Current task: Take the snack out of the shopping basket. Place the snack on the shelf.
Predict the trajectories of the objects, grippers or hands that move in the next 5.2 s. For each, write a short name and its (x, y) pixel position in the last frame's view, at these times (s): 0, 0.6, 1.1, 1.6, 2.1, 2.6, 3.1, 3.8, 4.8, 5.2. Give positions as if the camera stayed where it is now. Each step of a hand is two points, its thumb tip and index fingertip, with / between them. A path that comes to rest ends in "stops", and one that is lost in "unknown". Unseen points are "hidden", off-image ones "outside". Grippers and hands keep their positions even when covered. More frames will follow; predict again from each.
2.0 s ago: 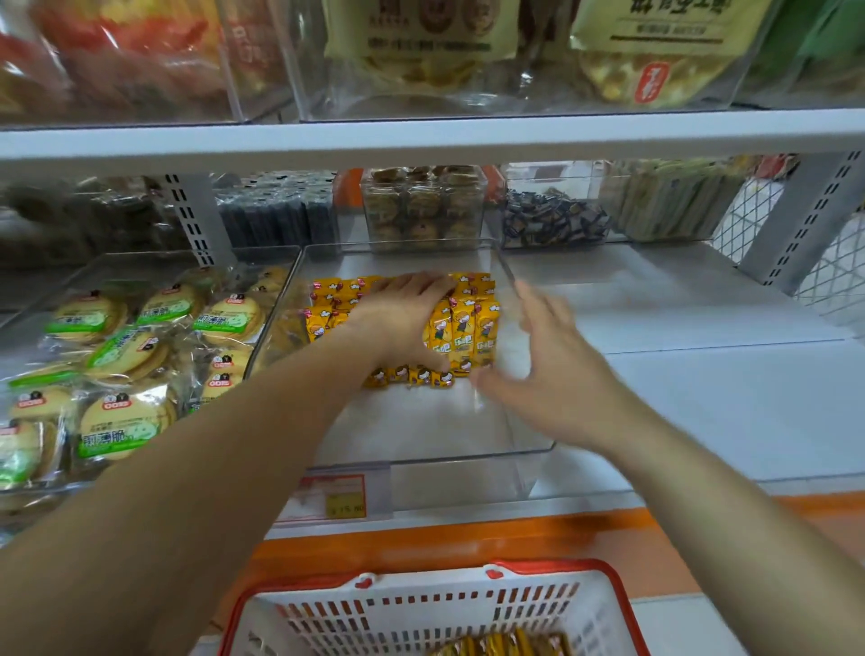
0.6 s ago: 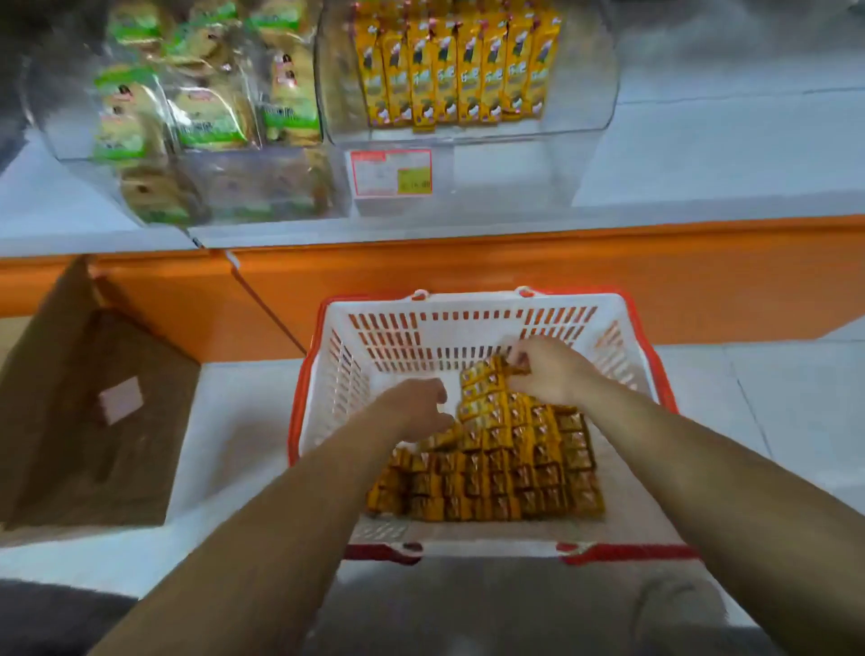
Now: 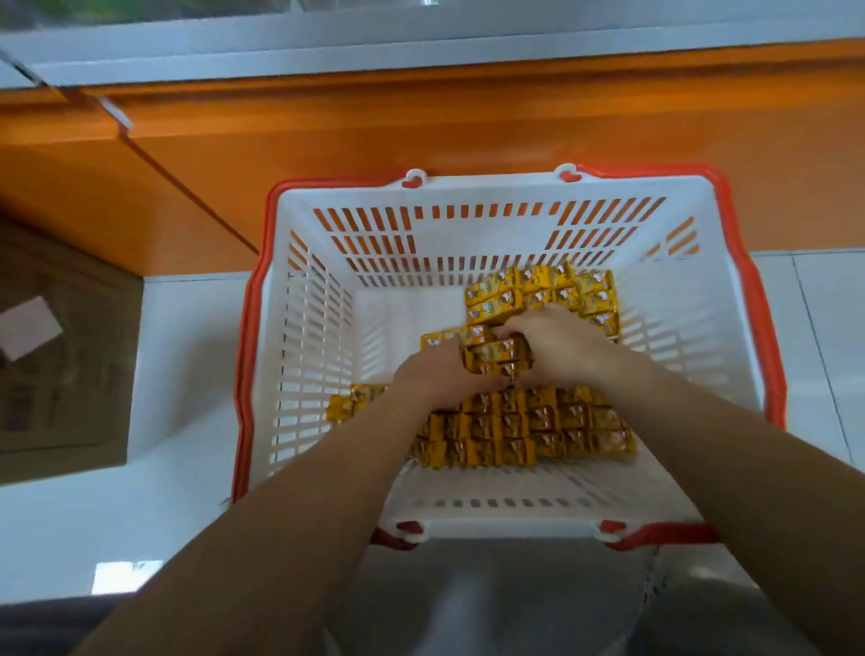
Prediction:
yellow snack packet: (511, 352) (505, 345) (524, 301) (786, 113) outside outside outside hidden outside outside
yellow snack packet: hidden hidden (485, 322) (576, 190) (531, 1) outside outside outside outside hidden
yellow snack packet: hidden hidden (456, 319) (485, 183) (418, 41) (421, 33) outside hidden outside outside
left hand: (513, 380)/(474, 362) (497, 371)/(477, 340) (485, 300)/(473, 294) (621, 0)/(565, 67) outside outside outside unknown
right hand: (510, 387)/(497, 331) (489, 373)/(494, 315) (509, 278)/(512, 238) outside/(554, 63) outside outside outside unknown

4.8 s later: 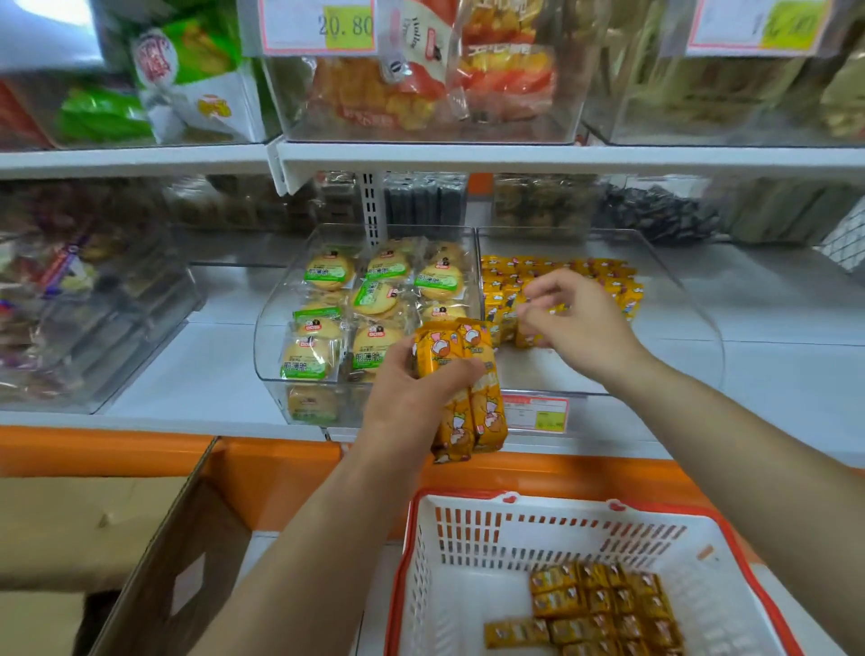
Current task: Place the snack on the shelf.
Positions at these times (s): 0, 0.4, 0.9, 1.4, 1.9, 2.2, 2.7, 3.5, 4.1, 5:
yellow snack packet: (484, 385) (556, 430) (614, 372) (519, 318) (511, 323) stops
yellow snack packet: (446, 390) (505, 427) (473, 409) (461, 396) (465, 401) (516, 408) (562, 397) (537, 324) stops
yellow snack packet: hidden hidden hidden hidden hidden hidden (484, 411) (448, 370) (486, 373) (532, 396)
left hand: (481, 364)/(450, 336) (568, 410)/(553, 386) (523, 389)/(499, 371) (503, 376)/(467, 343) (502, 374)/(469, 350) (561, 385)/(537, 390) (568, 384)/(533, 386) (482, 362)/(454, 327) (517, 388)/(494, 329) (567, 390)/(538, 372)
right hand: (517, 309)/(522, 298) (557, 452)/(562, 363) (614, 379)/(642, 342) (519, 320)/(521, 286) (531, 322)/(535, 296) (523, 474)/(534, 442) (591, 431)/(590, 400) (542, 310)/(545, 292) (582, 360)/(576, 340) (590, 387)/(577, 383)

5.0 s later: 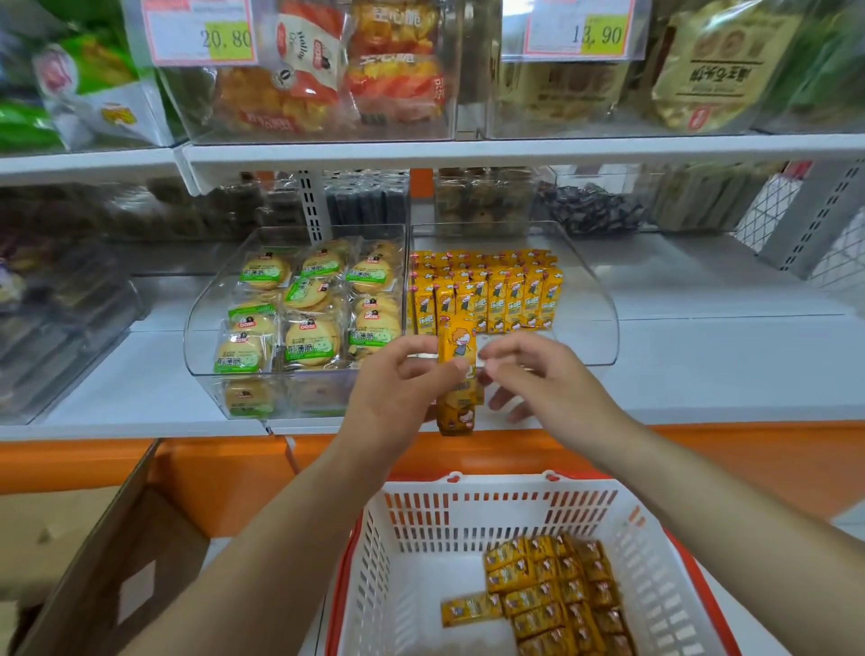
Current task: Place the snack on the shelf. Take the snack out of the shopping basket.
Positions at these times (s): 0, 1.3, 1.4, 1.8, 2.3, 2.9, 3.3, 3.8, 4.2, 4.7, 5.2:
yellow snack packet: (457, 375) (485, 315) stops
yellow snack packet: hidden hidden hidden (517, 569) (507, 552) (497, 561) (505, 568) (507, 555) (500, 559) (489, 579) (496, 578)
yellow snack packet: hidden hidden hidden (522, 592) (511, 574) (507, 582) (498, 591) hidden hidden hidden hidden
yellow snack packet: (472, 609) (472, 609) (472, 609) (472, 609) (472, 609) (467, 599) (483, 553) (486, 557) (474, 556) (468, 570) (475, 569)
left hand: (466, 359)/(448, 348) (433, 362)/(400, 339) (429, 363)/(395, 327) (482, 519)/(473, 488) (475, 602)/(455, 571) (466, 613)/(459, 597) (486, 570)/(477, 548) (493, 572)/(480, 545) (506, 586)/(485, 559) (488, 603)/(467, 575) (498, 602)/(474, 572)
right hand: (486, 356)/(475, 353) (483, 297)/(491, 273) (490, 302)/(494, 275) (557, 499)/(549, 474) (516, 587)/(515, 535) (518, 592)/(517, 554) (507, 589)/(503, 551) (503, 574)/(507, 543) (504, 561)/(504, 541) (522, 559)/(545, 542) (526, 544)/(540, 542)

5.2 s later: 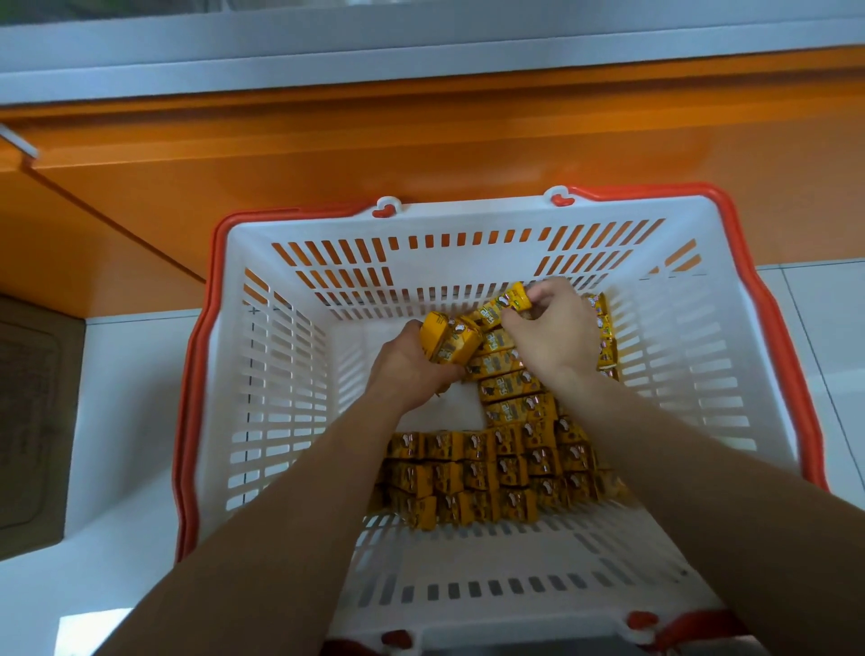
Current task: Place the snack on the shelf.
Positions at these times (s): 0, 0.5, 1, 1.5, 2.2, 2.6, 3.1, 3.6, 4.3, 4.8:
yellow snack packet: (499, 306) (519, 296) hidden outside outside hidden hidden hidden hidden hidden
yellow snack packet: (461, 344) (429, 295) hidden hidden hidden hidden hidden hidden outside outside
yellow snack packet: (434, 335) (380, 270) hidden hidden hidden hidden hidden hidden hidden hidden
left hand: (462, 368)/(434, 337) (451, 313)/(406, 300) unknown
right hand: (504, 303)/(523, 300) (521, 324)/(540, 273) unknown

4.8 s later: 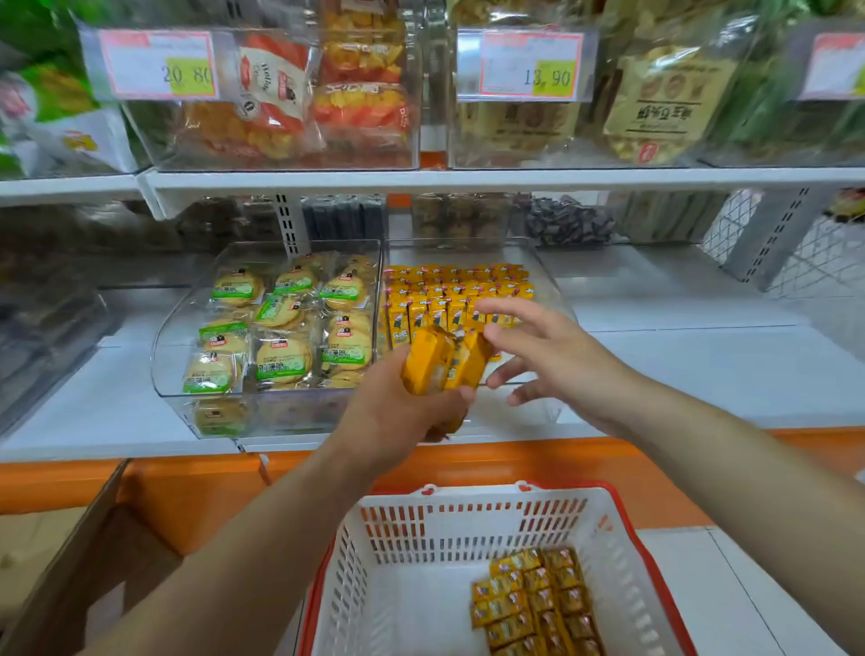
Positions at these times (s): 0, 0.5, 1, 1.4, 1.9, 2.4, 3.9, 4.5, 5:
yellow snack packet: (466, 376) (478, 391) (512, 337) (528, 308) (526, 324) stops
yellow snack packet: (427, 363) (392, 352) (403, 363) (416, 363) (437, 369) (519, 368) (508, 314) (506, 328) (507, 325)
left hand: (473, 385)/(455, 365) (436, 355)/(436, 355) (428, 360)/(421, 356) (441, 363)/(429, 352) (450, 370)/(442, 342) (536, 396)/(509, 357) (491, 320)/(488, 299) (490, 321)/(486, 297) (504, 411)/(498, 401)
right hand: (477, 327)/(467, 307) (480, 402)/(491, 373) (517, 335)/(528, 303) (533, 300)/(520, 276) (534, 291)/(530, 270) (536, 352)/(535, 327) (501, 303)/(499, 280) (503, 319)/(499, 297) (548, 388)/(555, 376)

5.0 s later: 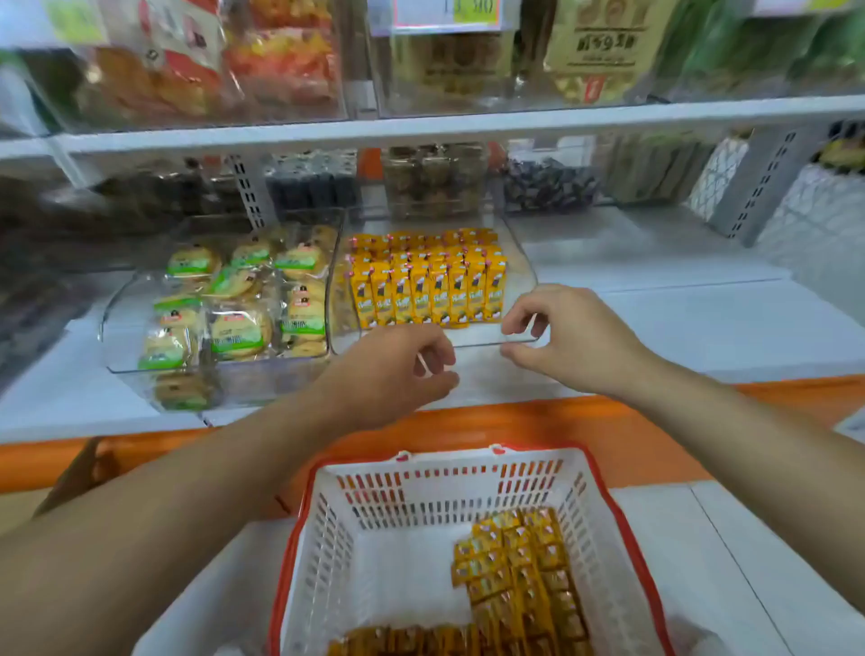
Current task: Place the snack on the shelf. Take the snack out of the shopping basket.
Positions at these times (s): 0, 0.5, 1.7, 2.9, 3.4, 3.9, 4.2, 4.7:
yellow snack packet: hidden hidden (495, 612) (404, 426) (366, 299) (364, 313) (341, 311) (341, 311)
yellow snack packet: hidden hidden (480, 596) (366, 421) (280, 368) (276, 361) (300, 367) (363, 339)
bunch of yellow snack packets: hidden (484, 571) (462, 573) (310, 405) (231, 354) (225, 353) (248, 363) (241, 356)
left hand: (457, 377)/(450, 367) (469, 580)/(452, 554) (482, 598)/(465, 573) (362, 415)/(343, 390) (281, 354)/(253, 325) (274, 348)/(252, 331) (296, 354)/(278, 341) (290, 341)/(287, 340)
right hand: (503, 352)/(509, 339) (506, 554)/(500, 541) (497, 587)/(496, 564) (382, 452)/(393, 370) (358, 305)/(364, 272) (357, 319)/(362, 281) (339, 309)/(330, 285) (368, 321)/(392, 317)

